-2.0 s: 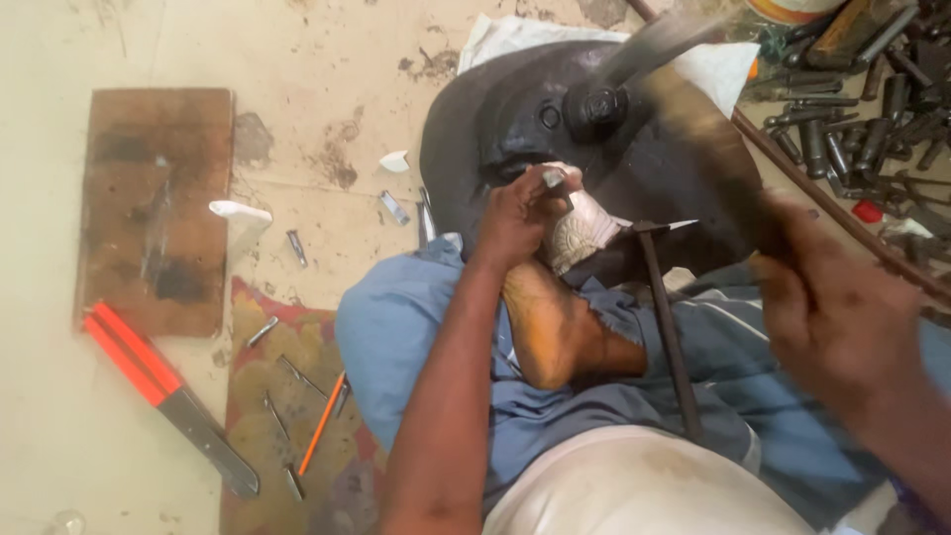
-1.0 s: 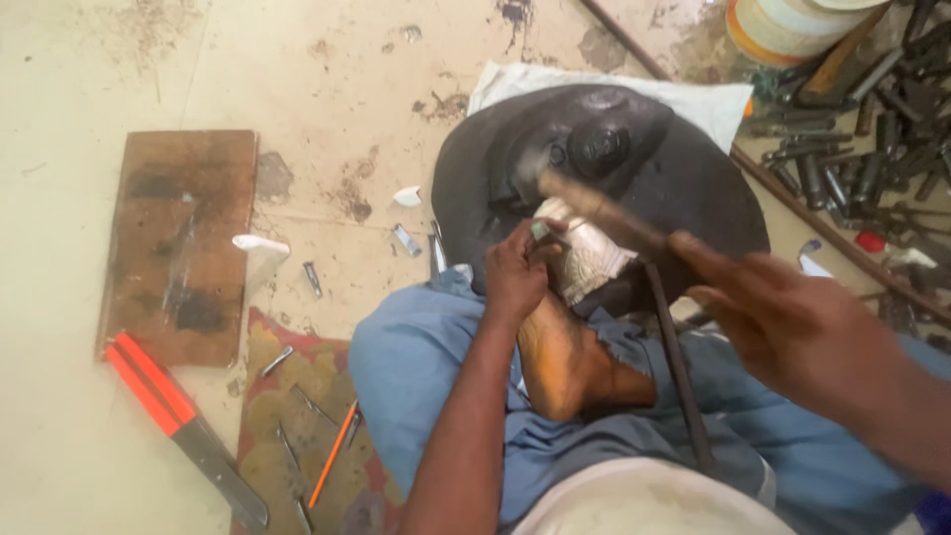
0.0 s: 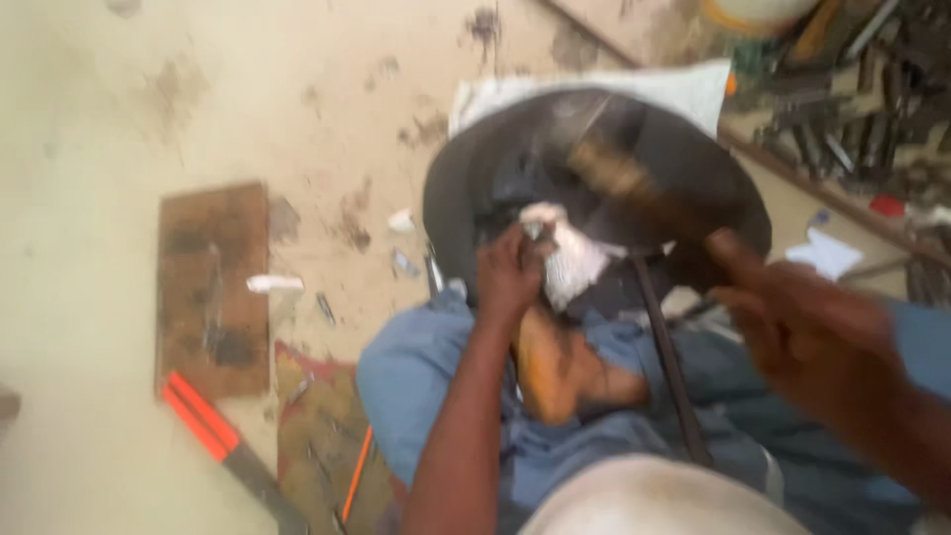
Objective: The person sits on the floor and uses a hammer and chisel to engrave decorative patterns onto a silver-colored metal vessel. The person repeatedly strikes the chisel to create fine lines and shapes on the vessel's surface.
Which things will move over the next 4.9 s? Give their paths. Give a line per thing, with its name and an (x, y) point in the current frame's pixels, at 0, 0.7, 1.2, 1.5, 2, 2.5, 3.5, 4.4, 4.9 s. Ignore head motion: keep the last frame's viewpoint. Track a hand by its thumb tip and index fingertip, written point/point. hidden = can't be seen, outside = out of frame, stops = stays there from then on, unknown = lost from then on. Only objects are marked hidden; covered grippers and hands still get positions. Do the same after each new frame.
wooden-handled hammer: (661, 208) (714, 179) (641, 238) (655, 232) (755, 184) (705, 199) (730, 170) (748, 165) (840, 147)
small steel chisel: (533, 233) (538, 216) (538, 223) (542, 217) (558, 205) (558, 208) (568, 215) stops
left hand: (534, 245)/(535, 229) (545, 237)/(544, 214) (550, 236)/(537, 211) (550, 234)/(540, 206) (558, 230)/(547, 209) (567, 224)/(559, 208) (566, 236)/(549, 224) (564, 234)/(564, 207) (561, 235)/(562, 212)
right hand: (701, 304)/(693, 238) (709, 300)/(715, 252) (700, 320)/(700, 271) (719, 310)/(719, 276) (737, 293)/(749, 249) (728, 287)/(736, 244) (755, 281)/(749, 284) (778, 262)/(765, 282) (767, 263)/(763, 259)

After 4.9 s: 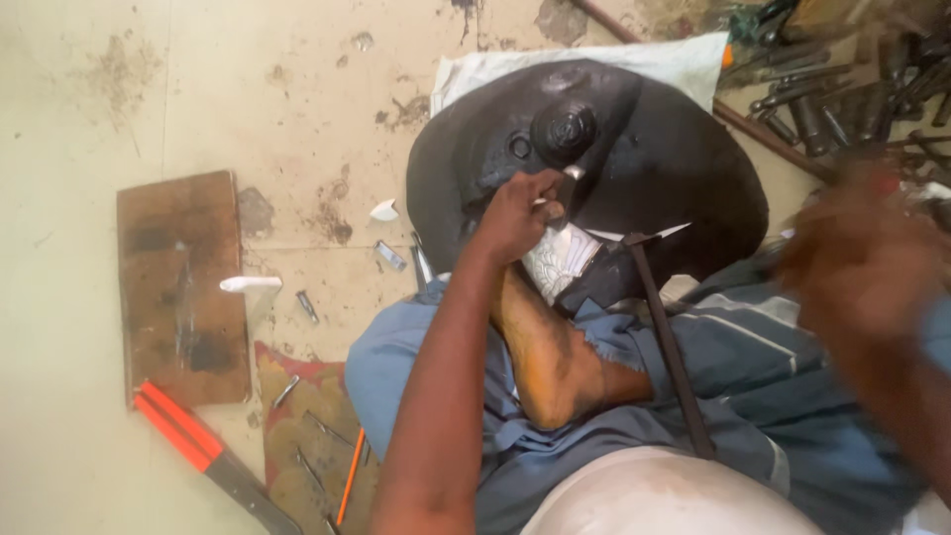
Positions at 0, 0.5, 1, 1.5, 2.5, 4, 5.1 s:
wooden-handled hammer: (862, 104) (788, 116) outside (680, 191) (682, 185) (899, 132) (665, 250)
small steel chisel: (566, 184) (564, 184) (567, 183) (565, 191) (560, 191) (553, 206) (542, 232)
left hand: (555, 206)/(556, 181) (557, 206)/(556, 177) (557, 210)/(558, 179) (559, 209)/(557, 179) (554, 211)/(552, 179) (551, 229)/(547, 198) (534, 240)/(539, 214)
right hand: (779, 232)/(771, 227) (795, 230)/(793, 220) (801, 207)/(796, 206) (761, 252)/(766, 240) (735, 254)/(744, 217) (795, 271)/(803, 241) (710, 326)/(705, 264)

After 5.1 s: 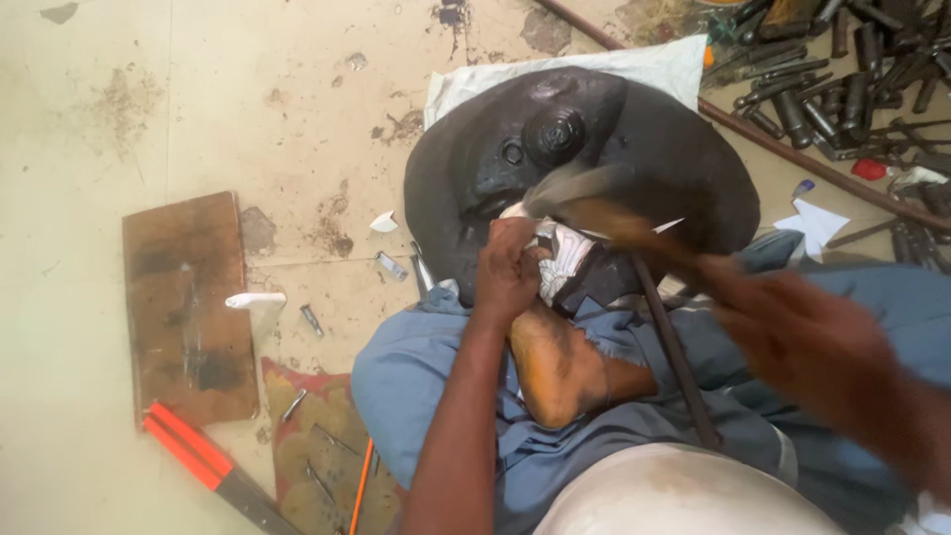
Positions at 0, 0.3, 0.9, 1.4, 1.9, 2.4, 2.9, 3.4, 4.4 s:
wooden-handled hammer: (661, 250) (723, 204) (718, 168) (644, 225) (704, 161) (784, 140) (672, 188) (811, 145) (662, 208)
small steel chisel: (541, 238) (538, 228) (535, 211) (539, 210) (540, 200) (536, 194) (541, 200) (536, 208) (522, 223)
left hand: (534, 246)/(538, 221) (530, 236)/(531, 213) (527, 238)/(530, 208) (531, 231)/(533, 201) (535, 227)/(533, 198) (535, 212)/(533, 192) (538, 221)/(538, 196) (526, 232)/(525, 205) (522, 246)/(522, 217)
right hand: (709, 322)/(701, 261) (754, 300)/(754, 260) (754, 300)/(756, 274) (731, 284)/(738, 231) (741, 263)/(744, 218) (724, 254)/(730, 227) (715, 265)/(720, 213) (751, 264)/(759, 231) (736, 322)/(715, 273)

